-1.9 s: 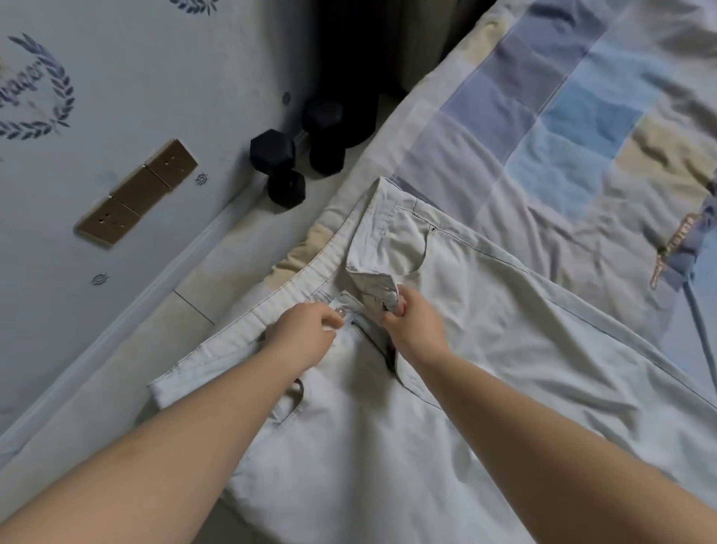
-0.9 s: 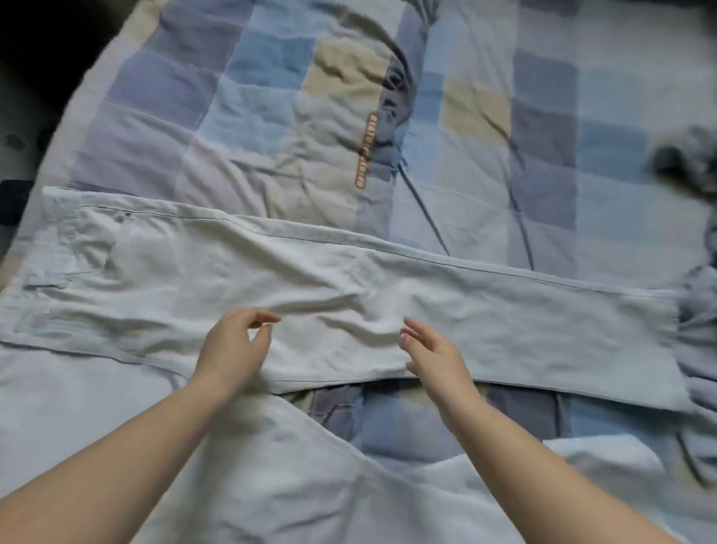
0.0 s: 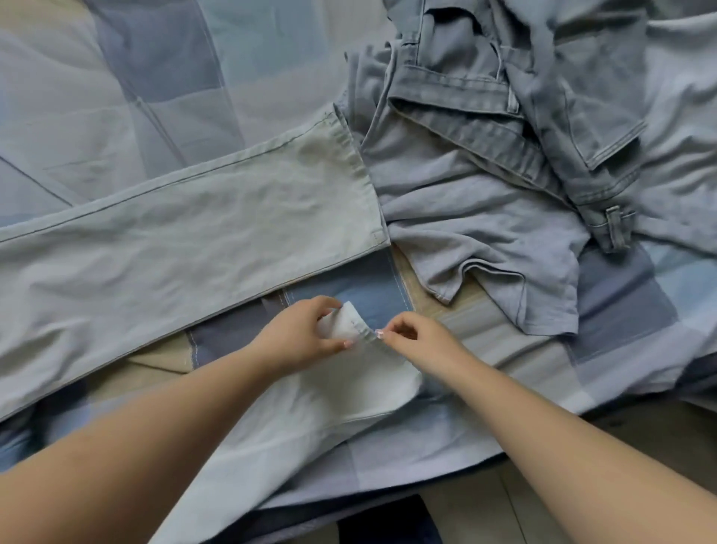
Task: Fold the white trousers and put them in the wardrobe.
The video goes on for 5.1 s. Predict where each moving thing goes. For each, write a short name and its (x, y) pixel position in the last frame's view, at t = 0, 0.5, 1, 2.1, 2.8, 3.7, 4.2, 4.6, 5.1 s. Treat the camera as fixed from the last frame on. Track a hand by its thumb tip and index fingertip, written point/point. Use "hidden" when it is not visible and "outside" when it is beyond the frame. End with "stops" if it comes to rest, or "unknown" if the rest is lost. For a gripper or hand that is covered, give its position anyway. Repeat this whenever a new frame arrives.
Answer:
white trousers: (168, 280) (97, 320) outside (174, 304) outside (22, 467) outside outside (76, 300)
left hand: (350, 340)/(340, 306) (374, 450)/(376, 397) (350, 408)/(368, 393) (270, 358)/(271, 349) (119, 462)/(121, 444) outside outside outside outside
right hand: (375, 335)/(384, 340) (384, 404)/(381, 336) (396, 395)/(376, 369) (441, 375)/(459, 354) (286, 431)/(282, 385) outside outside outside outside

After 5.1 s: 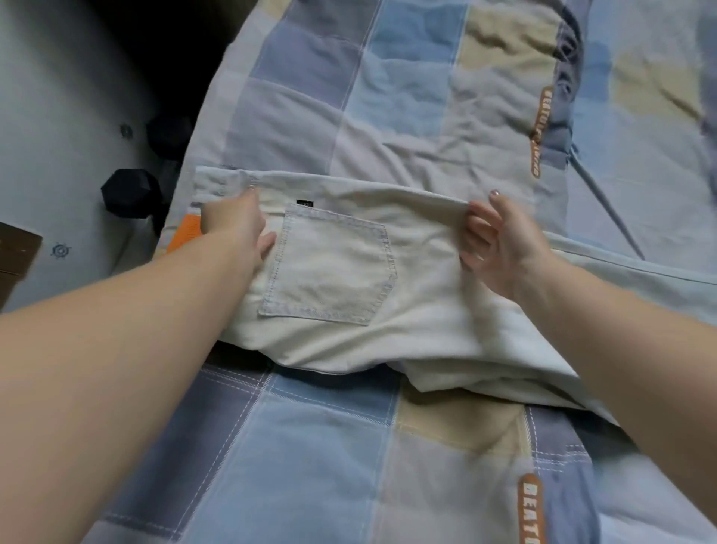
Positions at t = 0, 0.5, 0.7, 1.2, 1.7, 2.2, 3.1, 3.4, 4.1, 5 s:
white trousers: (437, 292) (449, 292) (449, 292) (449, 292) (496, 310) (616, 345) (621, 319) (655, 349) (610, 339) (495, 307)
left hand: (254, 190)/(259, 195) (468, 330)/(486, 325) (630, 440)/(664, 439) outside outside outside outside outside (582, 424)/(588, 419) (311, 315)/(315, 324)
right hand: (483, 195)/(456, 201) outside outside outside outside outside outside outside (637, 433)/(611, 416) (459, 382)/(460, 401)

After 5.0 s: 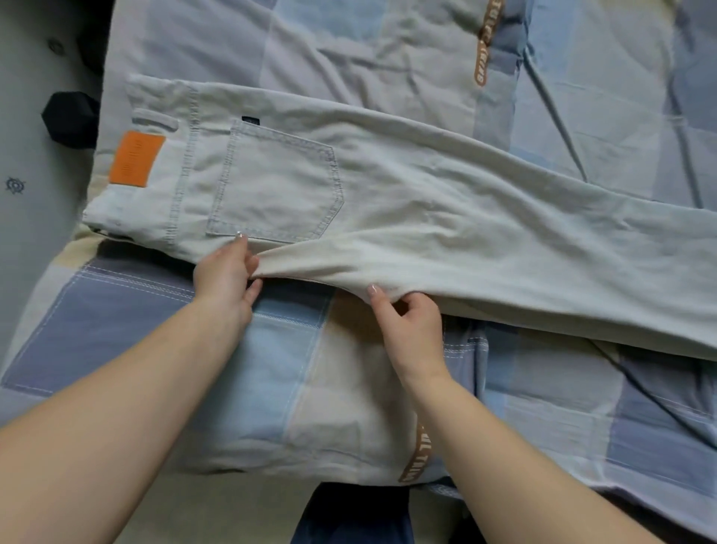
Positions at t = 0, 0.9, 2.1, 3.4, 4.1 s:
white trousers: (414, 219) (399, 231) (571, 244) outside (709, 296)
left hand: (244, 233)/(246, 240) (168, 227)/(177, 230) (650, 327)/(694, 261) (636, 403)/(628, 396) (518, 338)/(532, 348)
right hand: (371, 285)/(370, 301) (357, 350)/(359, 354) (688, 210)/(673, 196) outside (615, 386)/(605, 382)

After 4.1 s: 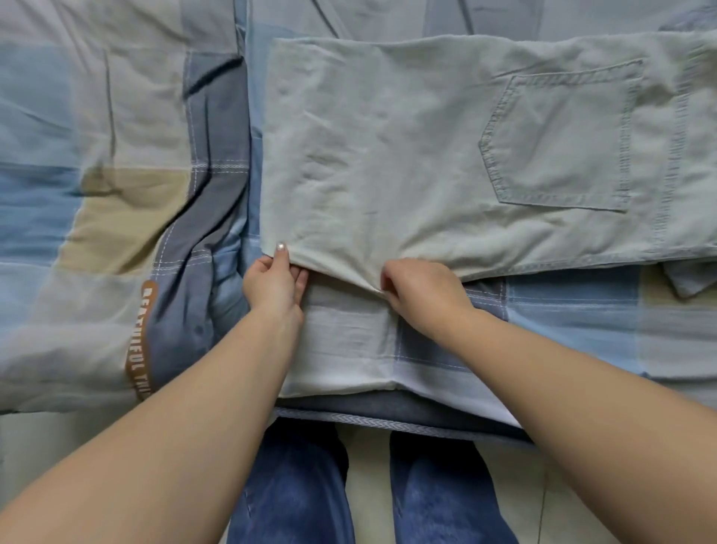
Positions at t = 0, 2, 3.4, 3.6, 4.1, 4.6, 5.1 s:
white trousers: (459, 157) (639, 126) (625, 177) (549, 252) (499, 291) stops
left hand: (280, 245)/(285, 253) outside (513, 180)/(497, 179) (440, 242)/(427, 238) (482, 240)/(491, 179) (465, 215)/(442, 153) (426, 330)/(420, 273)
right hand: (392, 280)/(386, 278) (647, 225)/(643, 196) (701, 216)/(706, 213) (611, 296)/(613, 288) (566, 255)/(601, 200) (535, 238)/(578, 184) (512, 379)/(518, 324)

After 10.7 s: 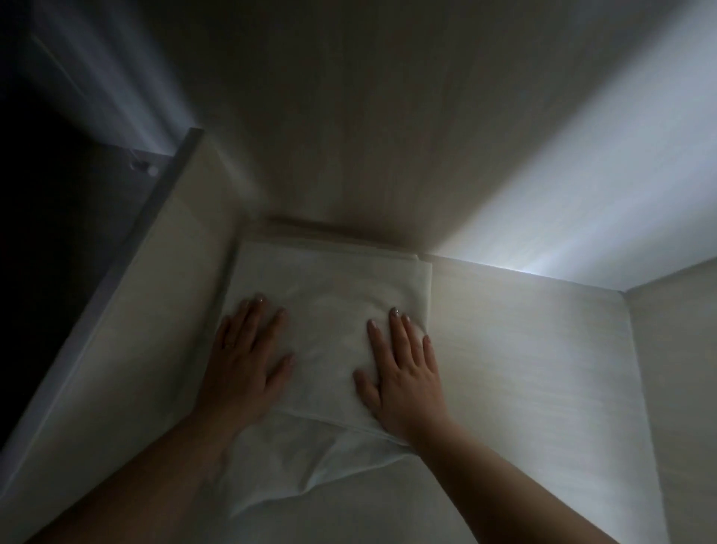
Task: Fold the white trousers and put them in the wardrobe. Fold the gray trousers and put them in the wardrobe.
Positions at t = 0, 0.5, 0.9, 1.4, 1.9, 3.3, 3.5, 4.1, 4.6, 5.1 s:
white trousers: (325, 359) (314, 316) (320, 321) (320, 321) (320, 321) hidden hidden hidden hidden hidden
left hand: (295, 351)/(280, 319) (283, 313)/(275, 277) (279, 303)/(273, 288) outside unknown
right hand: (357, 369)/(376, 318) (346, 326)/(366, 278) (372, 322)/(372, 302) outside unknown

